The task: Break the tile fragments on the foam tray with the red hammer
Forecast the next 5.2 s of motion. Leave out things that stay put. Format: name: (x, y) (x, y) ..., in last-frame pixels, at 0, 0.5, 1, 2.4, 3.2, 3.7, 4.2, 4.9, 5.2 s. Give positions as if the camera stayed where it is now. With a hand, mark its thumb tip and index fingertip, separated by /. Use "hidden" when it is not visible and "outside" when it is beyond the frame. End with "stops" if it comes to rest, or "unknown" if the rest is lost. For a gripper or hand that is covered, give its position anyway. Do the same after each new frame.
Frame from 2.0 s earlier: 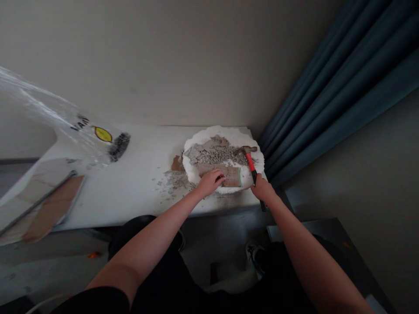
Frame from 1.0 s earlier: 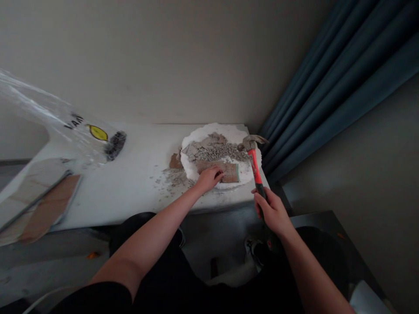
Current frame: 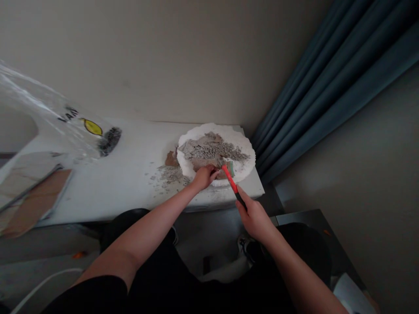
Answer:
red and black claw hammer: (233, 185) (235, 185) (234, 185) (232, 188) (231, 189) (237, 184) (241, 187) (247, 185) (250, 185)
left hand: (220, 172)/(217, 175) (219, 172)/(216, 175) (219, 173)/(216, 175) (214, 173)/(216, 172) (193, 161)/(196, 153) (175, 183)/(172, 183) (180, 195)/(179, 198) (203, 179)/(205, 177) (219, 170)/(220, 172)

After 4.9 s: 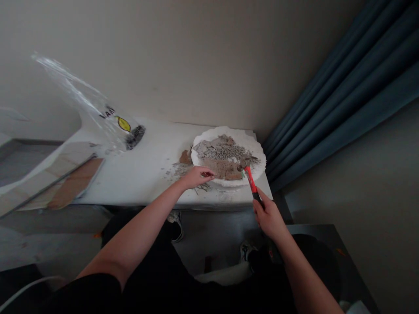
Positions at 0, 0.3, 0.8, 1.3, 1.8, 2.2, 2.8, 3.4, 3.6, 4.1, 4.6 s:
red and black claw hammer: (256, 188) (258, 188) (256, 190) (255, 188) (243, 189) (247, 190) (248, 190) (251, 185) (246, 185) (249, 183) (250, 184)
left hand: (213, 178)/(215, 177) (229, 172)/(229, 174) (227, 167)/(227, 169) (228, 168)/(228, 170) (224, 166)/(226, 168) (229, 169)/(230, 170) (230, 172)/(232, 173) (232, 173)/(230, 175) stops

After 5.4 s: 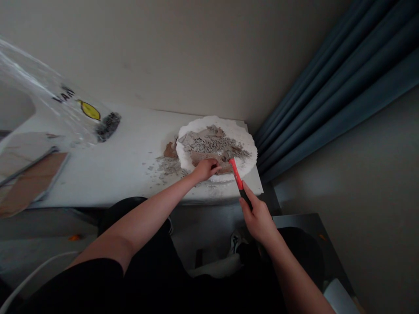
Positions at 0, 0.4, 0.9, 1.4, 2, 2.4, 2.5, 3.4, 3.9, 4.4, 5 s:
left hand: (221, 168)/(218, 170) (221, 168)/(218, 170) (221, 168)/(218, 170) (214, 165)/(220, 162) (211, 164)/(219, 158) (187, 148)/(189, 142) (180, 147)/(180, 142) (175, 167)/(176, 163) (189, 154)/(190, 149) (195, 154)/(196, 150) (199, 155)/(200, 151)

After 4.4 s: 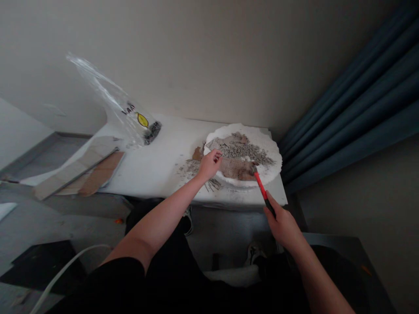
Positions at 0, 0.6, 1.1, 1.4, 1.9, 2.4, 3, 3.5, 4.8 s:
left hand: (221, 158)/(222, 154) (224, 159)/(225, 156) (225, 160)/(227, 157) (239, 171)/(241, 169) (245, 170)/(245, 170) (245, 171)/(245, 172) (245, 172)/(245, 172) (246, 172)/(246, 172) (246, 174)/(244, 165)

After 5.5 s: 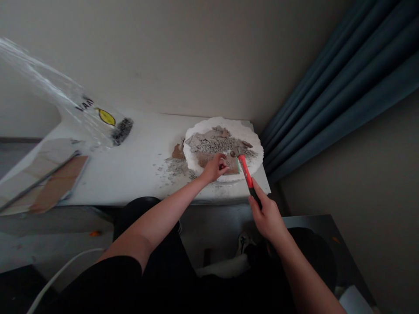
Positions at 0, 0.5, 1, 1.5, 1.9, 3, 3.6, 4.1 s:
red and black claw hammer: (249, 180) (245, 181) (242, 184) (244, 183) (241, 186) (244, 185) (251, 184) (251, 184)
left hand: (229, 170)/(227, 161) (228, 170)/(226, 161) (228, 170)/(227, 160) (218, 160)/(220, 149) (210, 161)/(210, 156) (194, 190)/(198, 190) (233, 171)/(234, 173) (231, 166)/(233, 166)

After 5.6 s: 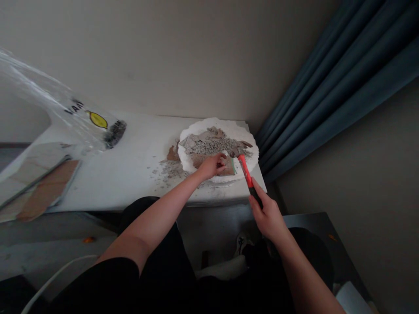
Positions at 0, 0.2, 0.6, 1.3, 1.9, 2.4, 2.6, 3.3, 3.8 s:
red and black claw hammer: (249, 180) (244, 182) (245, 181) (242, 183) (242, 181) (246, 180) (241, 182) (239, 184) (239, 185)
left hand: (225, 169)/(227, 160) (225, 169)/(226, 159) (225, 168)/(226, 160) (225, 169)/(226, 159) (225, 169)/(226, 158) (225, 170)/(226, 159) (225, 170)/(226, 159) (219, 166)/(220, 153) (213, 170)/(214, 169)
right hand: (251, 199)/(251, 179) (248, 200)/(248, 182) (249, 200)/(248, 181) (247, 201)/(246, 183) (246, 199)/(246, 181) (248, 199)/(248, 179) (247, 200)/(246, 181) (243, 202)/(242, 184) (241, 202)/(241, 185)

